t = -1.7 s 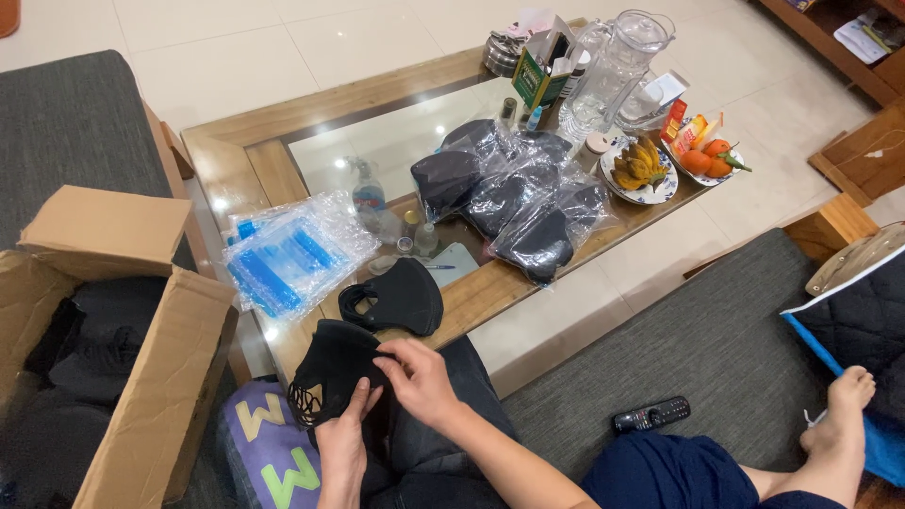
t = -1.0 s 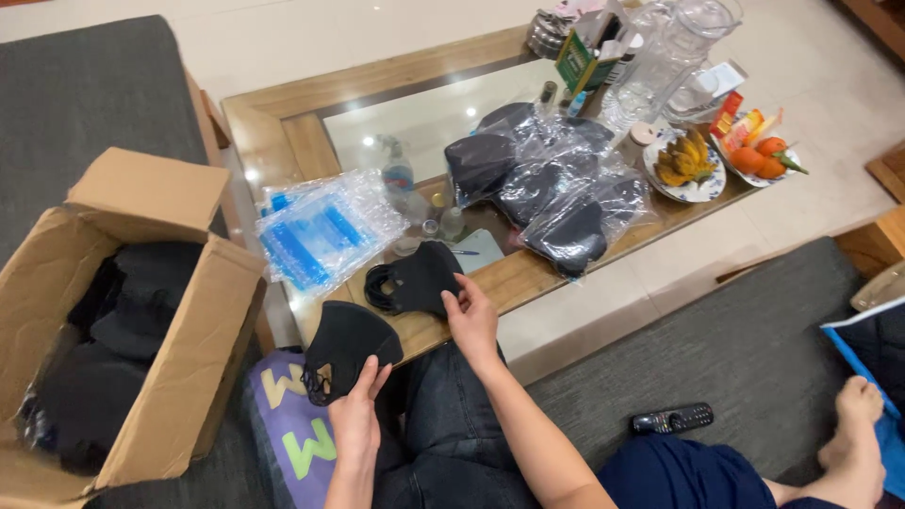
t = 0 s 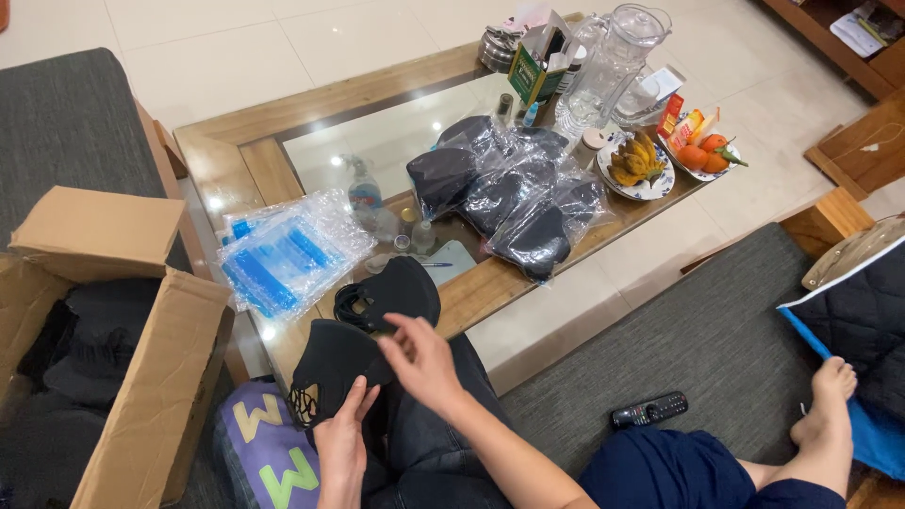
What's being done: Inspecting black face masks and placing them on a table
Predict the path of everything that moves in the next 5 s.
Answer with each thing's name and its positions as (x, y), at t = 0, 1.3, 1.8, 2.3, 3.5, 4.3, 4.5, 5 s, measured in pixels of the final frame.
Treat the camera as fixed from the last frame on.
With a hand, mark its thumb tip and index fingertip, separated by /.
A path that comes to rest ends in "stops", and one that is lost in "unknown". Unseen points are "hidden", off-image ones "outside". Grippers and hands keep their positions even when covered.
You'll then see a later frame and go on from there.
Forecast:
black face mask: hidden (341, 358) (338, 362) (396, 293) (398, 295) (398, 295) (398, 295) hidden
black face mask: hidden hidden hidden hidden hidden (336, 363) (335, 364) (376, 303)
left hand: (359, 385)/(353, 375) (362, 383)/(351, 367) (357, 386)/(347, 374) (347, 384)/(345, 379) (362, 384)/(366, 381) (360, 385)/(351, 372) (361, 386)/(351, 373) (344, 387)/(331, 379)
right hand: (387, 343)/(389, 317) (378, 369)/(374, 355) (385, 361)/(379, 354) (419, 313)/(427, 301) (375, 363)/(375, 326) (371, 376)/(365, 360) (376, 373)/(370, 361) (408, 323)/(409, 316)

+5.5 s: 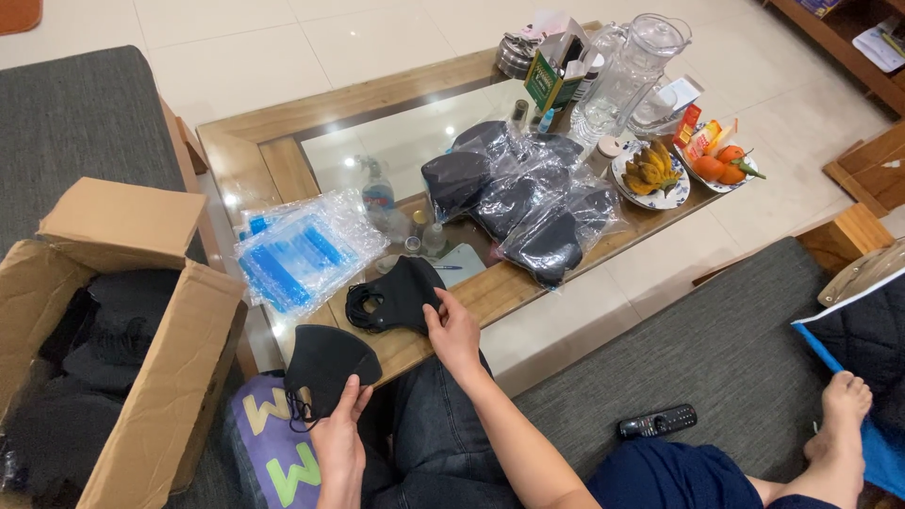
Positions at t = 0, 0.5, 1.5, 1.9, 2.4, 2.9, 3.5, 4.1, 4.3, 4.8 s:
black face mask: hidden hidden hidden (342, 354) (343, 354) (402, 291) stops
left hand: (352, 382)/(342, 373) (356, 383)/(345, 371) (366, 380)/(355, 364) (360, 380)/(345, 364) (364, 383)/(352, 367) (357, 382)/(346, 368) (359, 384)/(343, 369) (362, 384)/(355, 370) (365, 383)/(362, 373) (368, 382)/(371, 377)
right hand: (428, 309)/(435, 293) (425, 311)/(431, 285) (383, 360)/(380, 329) (376, 372)/(371, 357) (389, 358)/(383, 349) (432, 307)/(439, 294) (429, 310)/(435, 288) (428, 311)/(431, 294) (418, 327)/(414, 318) (384, 368)/(381, 361)

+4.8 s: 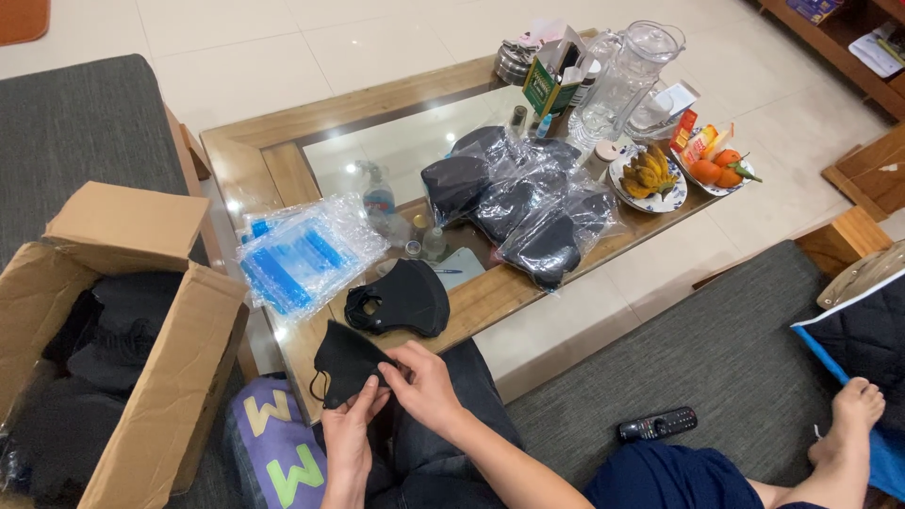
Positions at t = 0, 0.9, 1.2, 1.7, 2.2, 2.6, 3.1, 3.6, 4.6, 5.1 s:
stack of black face masks: (404, 298) (395, 296) (396, 297) (393, 307) (392, 320) (396, 319) (399, 322) (396, 320) (390, 323) (372, 340)
left hand: (370, 385)/(373, 380) (365, 380)/(359, 360) (368, 368)/(361, 348) (382, 330)/(349, 278) (385, 338)/(382, 288) (390, 341)/(397, 300) (379, 346)/(393, 301) (380, 347)/(390, 299) (384, 346)/(385, 297) (348, 327)/(327, 308)
right hand: (386, 371)/(383, 364) (424, 304)/(437, 278) (415, 309)/(449, 270) (402, 329)/(415, 299) (399, 335)/(399, 311) (402, 339)/(400, 300) (410, 338)/(405, 308) (409, 341)/(404, 311) (407, 340)/(401, 311) (384, 344)/(384, 320)

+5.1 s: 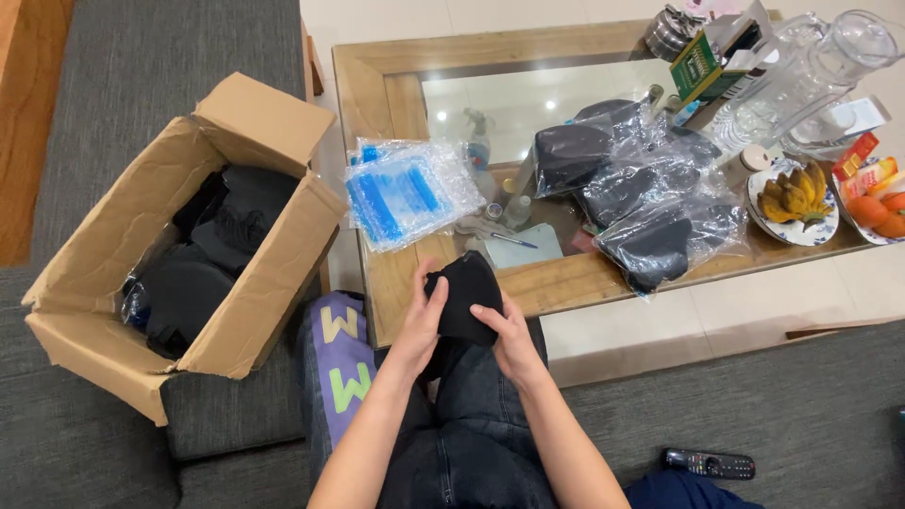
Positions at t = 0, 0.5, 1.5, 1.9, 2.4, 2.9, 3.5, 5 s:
stack of black face masks: (465, 298) (459, 298) (486, 279) (534, 269) (503, 283) (492, 290) (492, 294) (474, 289)
clear plastic bag with blue print: hidden hidden (407, 185) (441, 256) (432, 253) (439, 252) (456, 269) (485, 273)
left hand: (446, 280)/(427, 255) (440, 281)/(444, 262) (404, 228)/(408, 224) (406, 302)/(418, 287) (461, 278)/(455, 276) (462, 284)/(462, 283) (454, 299)/(417, 276) (448, 305)/(426, 258)
right hand: (472, 306)/(476, 283) (467, 303)/(481, 273) (491, 281)/(501, 274) (536, 273)/(547, 273) (501, 291)/(521, 274) (492, 295)/(506, 273) (501, 291)/(512, 272) (489, 311)/(535, 254)

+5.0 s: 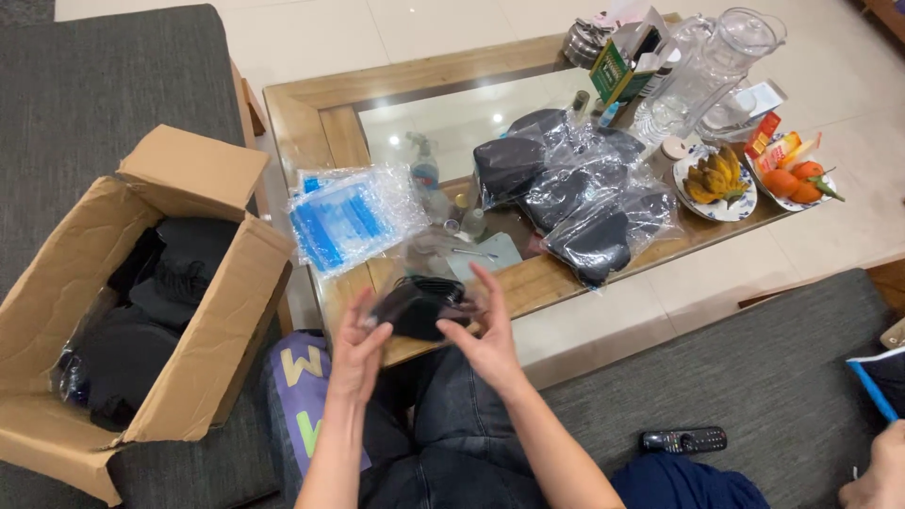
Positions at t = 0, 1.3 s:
stack of black face masks: (421, 307) (523, 225)
clear plastic bag with blue print: (430, 290) (537, 217)
left hand: (398, 327)/(371, 283) (404, 312)/(398, 285)
right hand: (437, 327)/(475, 265) (535, 241)/(568, 227)

